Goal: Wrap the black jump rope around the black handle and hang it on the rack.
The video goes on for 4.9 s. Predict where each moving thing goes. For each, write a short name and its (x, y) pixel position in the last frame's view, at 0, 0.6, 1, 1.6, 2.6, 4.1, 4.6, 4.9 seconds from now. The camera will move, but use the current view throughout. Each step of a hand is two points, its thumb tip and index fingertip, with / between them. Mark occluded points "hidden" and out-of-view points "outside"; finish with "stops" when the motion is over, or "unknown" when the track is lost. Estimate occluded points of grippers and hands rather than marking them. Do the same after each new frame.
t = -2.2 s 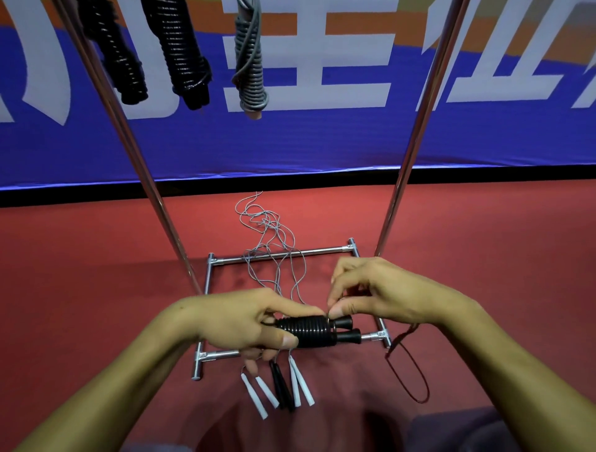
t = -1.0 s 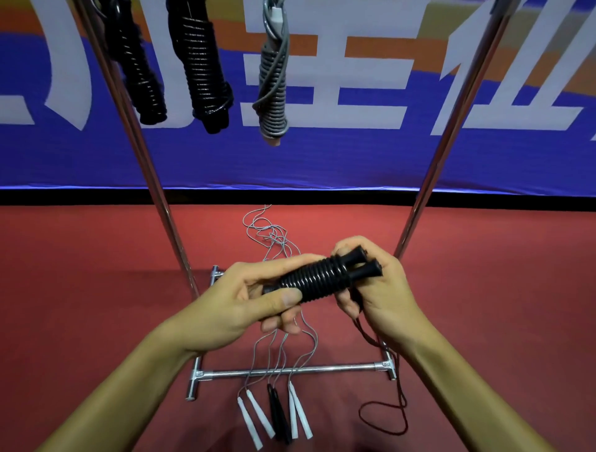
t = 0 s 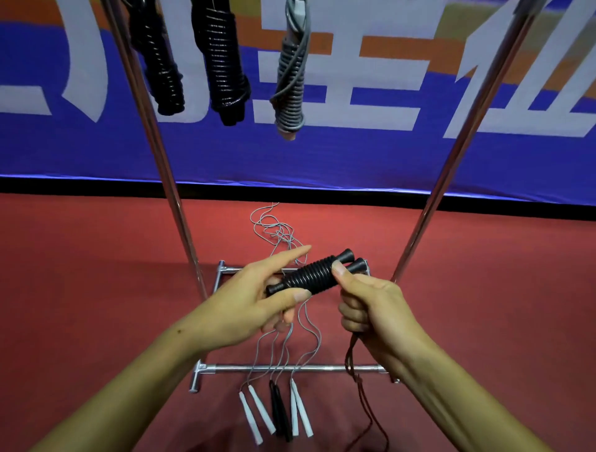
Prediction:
black jump rope with black handles: (316, 275) (310, 268) (307, 270) (311, 301) (318, 332) (326, 342) hidden hidden
left hand: (303, 291)/(310, 240) (302, 283)/(318, 243) (299, 285)/(313, 242) (301, 313)/(329, 287) (304, 338)/(341, 315) unknown
right hand: (332, 270)/(353, 298) (341, 276)/(336, 269) (344, 267)/(354, 285) (338, 302)/(346, 303) (349, 338)/(360, 330) (346, 289)/(376, 332) unknown

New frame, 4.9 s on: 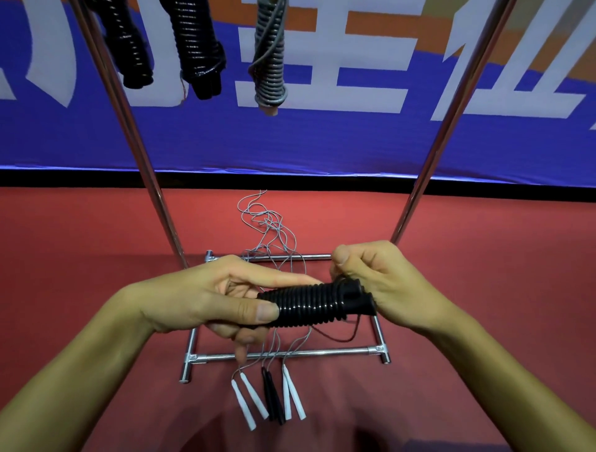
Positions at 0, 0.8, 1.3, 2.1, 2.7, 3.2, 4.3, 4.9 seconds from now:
black jump rope with black handles: hidden (308, 261) (304, 243) (297, 244) (293, 263) (295, 294) (323, 262) (308, 248)

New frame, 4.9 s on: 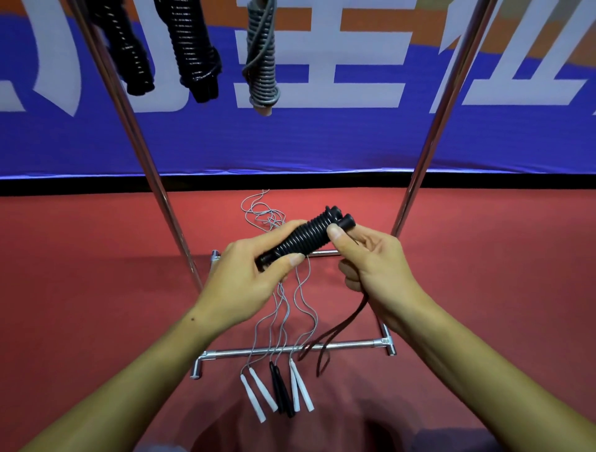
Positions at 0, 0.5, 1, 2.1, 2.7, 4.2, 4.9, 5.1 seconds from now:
black jump rope with black handles: (305, 239) (300, 243) (304, 276) (336, 279) (313, 237) (305, 290) (321, 346) (328, 367)
left hand: (299, 255)/(310, 221) (295, 252)/(298, 217) (296, 280)/(310, 257) (309, 306)/(333, 271) (303, 254)/(316, 224) (298, 291)/(305, 273) (306, 347)/(331, 343) (308, 362)/(340, 352)
right hand: (333, 230)/(322, 237) (338, 256)/(337, 263) (340, 273)/(345, 274) (335, 249)/(342, 252) (326, 233)/(331, 245) (327, 291)/(327, 281) (343, 342)/(342, 331) (349, 352)/(343, 340)

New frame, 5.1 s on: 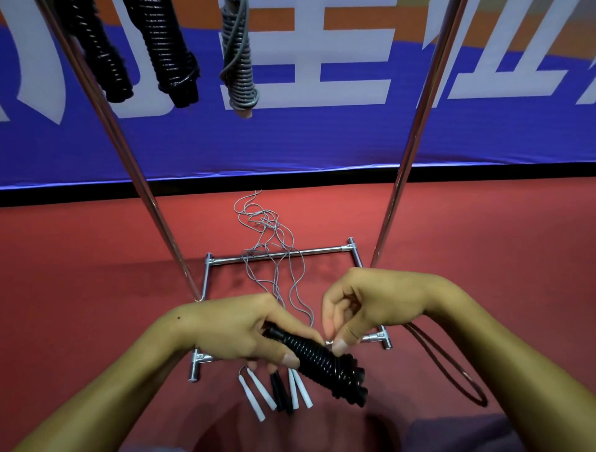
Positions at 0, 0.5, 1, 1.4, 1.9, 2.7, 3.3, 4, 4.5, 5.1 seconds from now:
black jump rope with black handles: (317, 363) (323, 306) (302, 228) (298, 233) (298, 237) (288, 256) (299, 300) (323, 328) (326, 317) (331, 326)
left hand: (296, 359)/(327, 348) (292, 313)/(323, 279) (286, 247)/(296, 218) (289, 247)/(300, 222) (293, 248)/(296, 213) (281, 262)/(288, 238) (295, 303)/(301, 294) (307, 330)/(327, 322) (300, 322)/(325, 298) (313, 329)/(334, 319)
right hand: (337, 347)/(331, 336) (324, 267)/(319, 266) (319, 243)/(305, 240) (305, 243)/(308, 248) (299, 236)/(319, 254) (320, 268)/(320, 263) (326, 299)/(316, 296) (324, 272)/(326, 272) (312, 251)/(313, 261) (319, 232)/(333, 263)

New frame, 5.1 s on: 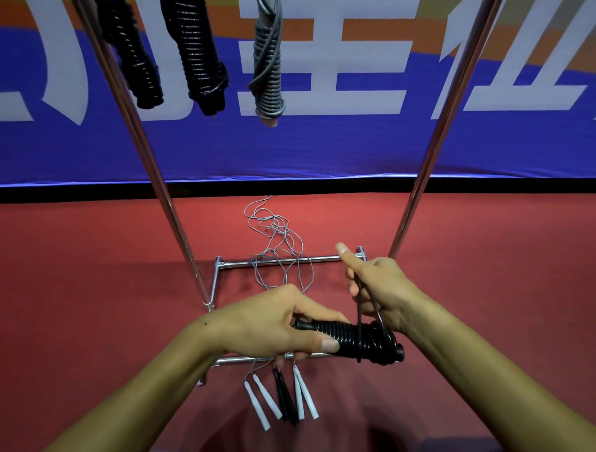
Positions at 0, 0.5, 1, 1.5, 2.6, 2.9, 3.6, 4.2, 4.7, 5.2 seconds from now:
black jump rope with black handles: (350, 339) (345, 322) (343, 319) (364, 315) (303, 235) (310, 243) (310, 256) (302, 274) (322, 278) (328, 283)
left hand: (334, 342)/(354, 333) (335, 328)/(336, 333) (343, 323)/(343, 337) (335, 324)/(359, 292) (285, 234)/(297, 242) (296, 241)/(310, 255) (301, 243)/(306, 259) (308, 260)/(305, 277) (283, 239)/(294, 261) (299, 262)/(303, 252)
right hand: (337, 243)/(351, 274) (364, 238)/(363, 261) (352, 231)/(356, 259) (340, 223)/(351, 261) (326, 250)/(338, 237) (316, 263)/(309, 213) (314, 289)/(314, 248) (301, 280)/(313, 275) (304, 273)/(314, 274) (321, 259)/(331, 263)

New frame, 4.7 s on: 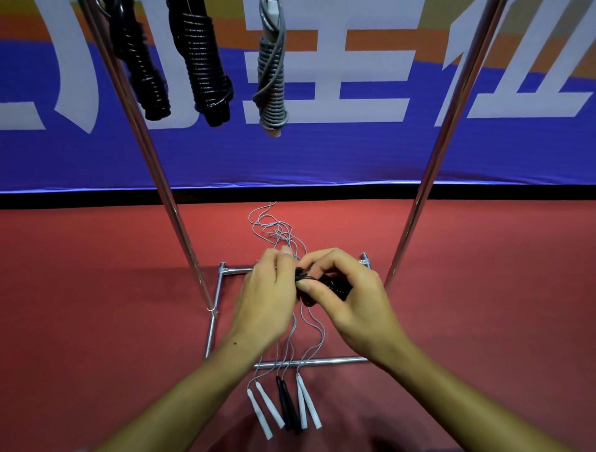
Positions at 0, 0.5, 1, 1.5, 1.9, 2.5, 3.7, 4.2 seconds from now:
black jump rope with black handles: (324, 286) (330, 291) (341, 294) (340, 314) (343, 312) (347, 318) (337, 318) (324, 302)
left hand: (285, 247)/(297, 269) (301, 270)/(305, 260) (310, 273)/(313, 265) (314, 291)/(309, 276) (311, 292)/(307, 285) (316, 277)/(312, 274) (307, 281)/(301, 270) (303, 263)/(296, 262)
right hand: (307, 281)/(316, 282) (323, 267)/(333, 271) (322, 262)/(331, 265) (319, 286)/(319, 276) (318, 288)/(321, 277) (321, 273)/(327, 272) (322, 278)/(315, 269) (325, 264)/(320, 263)

